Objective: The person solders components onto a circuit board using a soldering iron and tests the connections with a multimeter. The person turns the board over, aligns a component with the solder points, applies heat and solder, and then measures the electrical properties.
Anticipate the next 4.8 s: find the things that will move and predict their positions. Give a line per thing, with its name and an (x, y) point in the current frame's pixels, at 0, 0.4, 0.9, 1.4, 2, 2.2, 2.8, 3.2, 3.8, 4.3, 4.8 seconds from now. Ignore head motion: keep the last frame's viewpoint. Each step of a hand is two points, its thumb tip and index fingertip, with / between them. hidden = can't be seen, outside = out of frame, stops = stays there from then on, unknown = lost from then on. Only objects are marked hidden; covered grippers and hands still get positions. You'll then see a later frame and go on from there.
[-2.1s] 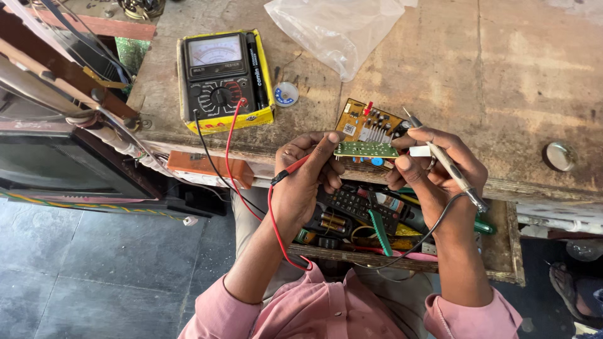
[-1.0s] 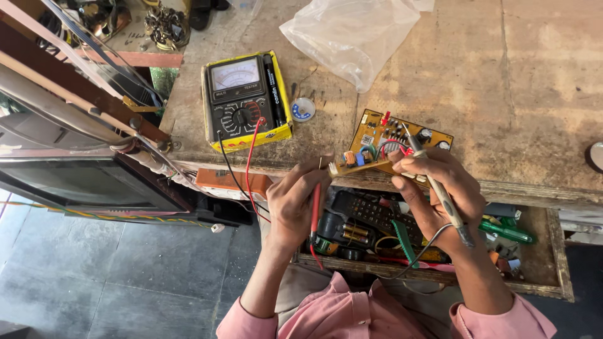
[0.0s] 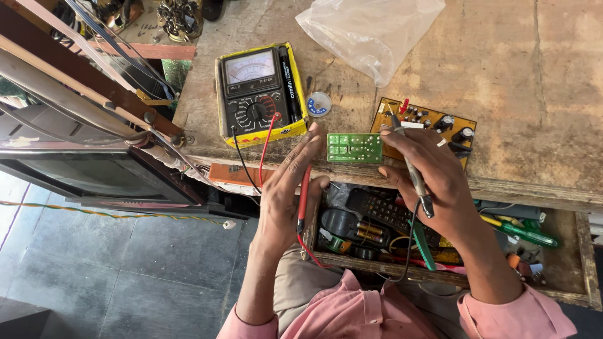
small green circuit board: (354, 148) (357, 152) (365, 153) (364, 152) (364, 151) (362, 152) (363, 152) (365, 155) stops
red multimeter probe: (303, 195) (302, 193) (336, 186) (335, 185) (332, 187) (332, 186) (332, 187) (335, 189) (332, 184) (326, 182) (325, 178)
cream multimeter probe with black lead: (412, 168) (412, 170) (425, 173) (449, 182) (437, 188) (432, 186) (436, 187) stops
left hand: (327, 177)/(317, 137) (317, 186)/(329, 148) (360, 177)/(360, 163) (360, 178)/(362, 162) (358, 174)/(359, 164) (355, 178)/(360, 163) (356, 177)/(364, 159) (359, 179)/(369, 160) (360, 171)/(362, 161) (358, 162)/(356, 155) (354, 162)/(355, 157)
right hand: (380, 170)/(383, 135) (380, 170)/(385, 138) (394, 165)/(397, 137) (420, 170)/(422, 143) (404, 172)/(405, 156) stops

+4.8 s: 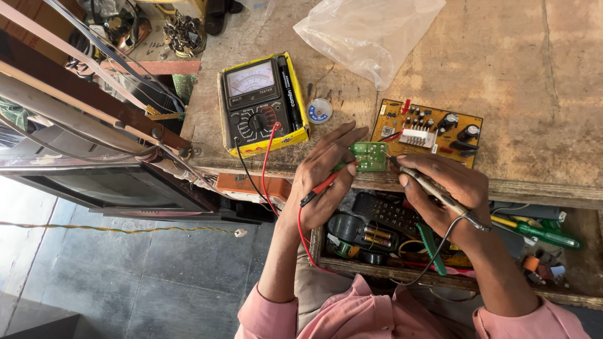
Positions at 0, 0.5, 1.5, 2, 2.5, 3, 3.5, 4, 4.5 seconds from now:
red multimeter probe: (324, 185) (323, 189) (323, 188) (312, 179) (312, 172) (313, 164) (317, 166) (322, 171) (310, 181)
cream multimeter probe with black lead: (438, 192) (437, 195) (433, 200) (437, 202) (435, 176) (439, 155) (448, 168) (431, 198) (430, 202)
left hand: (352, 167)/(353, 162) (351, 174)/(353, 167) (348, 177)/(354, 166) (343, 164)/(347, 155) (341, 153)/(347, 142) (335, 140)/(337, 136) (343, 145)/(344, 141) (349, 162)/(346, 153) (337, 172)/(336, 168)
right hand: (402, 177)/(403, 158) (400, 180)/(402, 161) (396, 185)/(392, 171) (396, 175)/(390, 162) (386, 150)/(391, 139) (383, 146)/(390, 133) (391, 155)/(397, 138) (385, 174)/(390, 157) (384, 177)/(388, 162)

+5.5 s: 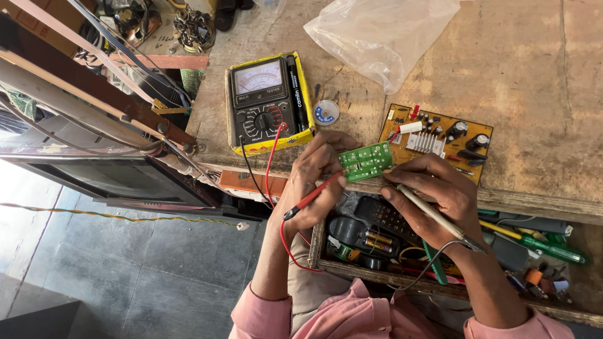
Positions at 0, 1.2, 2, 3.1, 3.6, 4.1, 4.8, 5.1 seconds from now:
small green circuit board: (365, 162) (358, 165) (360, 166) (381, 189) (384, 183) stops
red multimeter probe: (314, 194) (306, 205) (320, 199) (361, 236) (365, 237) stops
cream multimeter probe with black lead: (432, 213) (428, 211) (433, 214) (446, 212) (445, 214) stops
left hand: (342, 181)/(335, 173) (329, 186)/(319, 171) (353, 193)/(340, 163) (395, 227)/(370, 184) (391, 214)/(378, 201) (392, 217)/(381, 204) stops
right hand: (383, 191)/(388, 175) (386, 185)/(390, 171) (389, 187)/(392, 168) (394, 190)/(402, 166) (396, 200)/(393, 172) stops

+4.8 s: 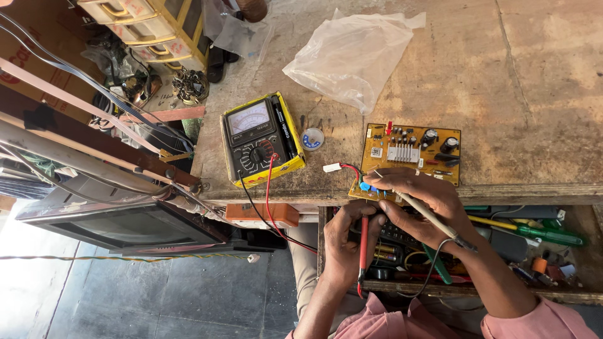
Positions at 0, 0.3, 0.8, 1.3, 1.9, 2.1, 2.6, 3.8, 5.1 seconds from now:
red multimeter probe: (364, 244) (364, 244) (364, 245) (363, 246) (361, 246) (361, 245) (326, 242) (344, 238) (329, 230)
cream multimeter probe with black lead: (426, 212) (426, 212) (426, 214) (428, 218) (428, 216) (423, 214) (417, 216) (411, 214) (429, 206)
left hand: (381, 218)/(372, 210) (381, 218)/(371, 211) (382, 220)/(371, 212) (380, 220)/(370, 213) (380, 221)/(370, 213) (379, 221)/(369, 211) (338, 214)/(324, 208) (357, 206)/(343, 202) (358, 206)/(332, 193)
right hand: (384, 205)/(375, 181) (384, 206)/(375, 181) (384, 205)/(376, 183) (381, 208)/(374, 194) (381, 206)/(374, 188) (381, 203)/(371, 183) (377, 205)/(371, 181) (377, 206)/(371, 182) (387, 206)/(388, 176)

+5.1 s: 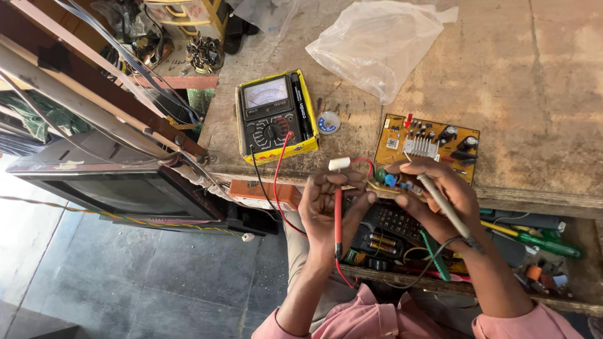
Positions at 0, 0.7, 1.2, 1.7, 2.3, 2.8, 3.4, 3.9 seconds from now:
small green circuit board: (391, 186) (381, 183) (381, 183) (381, 183) (396, 188) (386, 185) (364, 216) (364, 253)
red multimeter probe: (338, 218) (332, 194) (331, 194) (331, 198) (348, 207) (330, 213) (300, 225) (322, 231)
cream multimeter probe with black lead: (443, 202) (440, 197) (440, 198) (438, 195) (453, 194) (429, 208) (413, 241) (408, 287)
left hand: (369, 196)/(345, 181) (359, 167)/(345, 160) (359, 167)/(345, 162) (360, 174)/(347, 167) (389, 194)/(361, 171) (346, 200)/(336, 170) (303, 220)/(324, 199) (334, 213)/(354, 205)
right hand: (399, 199)/(405, 169) (400, 186)/(401, 164) (399, 184)/(401, 164) (399, 183)/(402, 161) (408, 183)/(414, 161) (395, 185)/(400, 165) (376, 214)/(374, 199) (379, 259)/(379, 240)

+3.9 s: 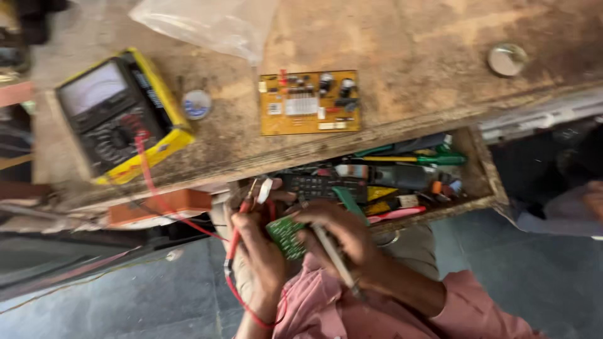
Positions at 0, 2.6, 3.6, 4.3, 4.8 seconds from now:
small green circuit board: (287, 236) (291, 261) (286, 222) (252, 190) (266, 159)
red multimeter probe: (237, 231) (205, 222) (187, 198) (168, 133) (169, 222)
cream multimeter probe with black lead: (334, 254) (358, 331) (368, 286) (300, 183) (324, 148)
left hand: (242, 208)/(265, 189) (205, 196)/(241, 203) (184, 175)/(224, 167) (154, 123)/(194, 131) (179, 202)/(186, 159)
right hand: (304, 236)/(297, 217) (447, 246)/(445, 211) (360, 318)/(367, 295) (280, 220)/(252, 169) (292, 194)/(275, 127)

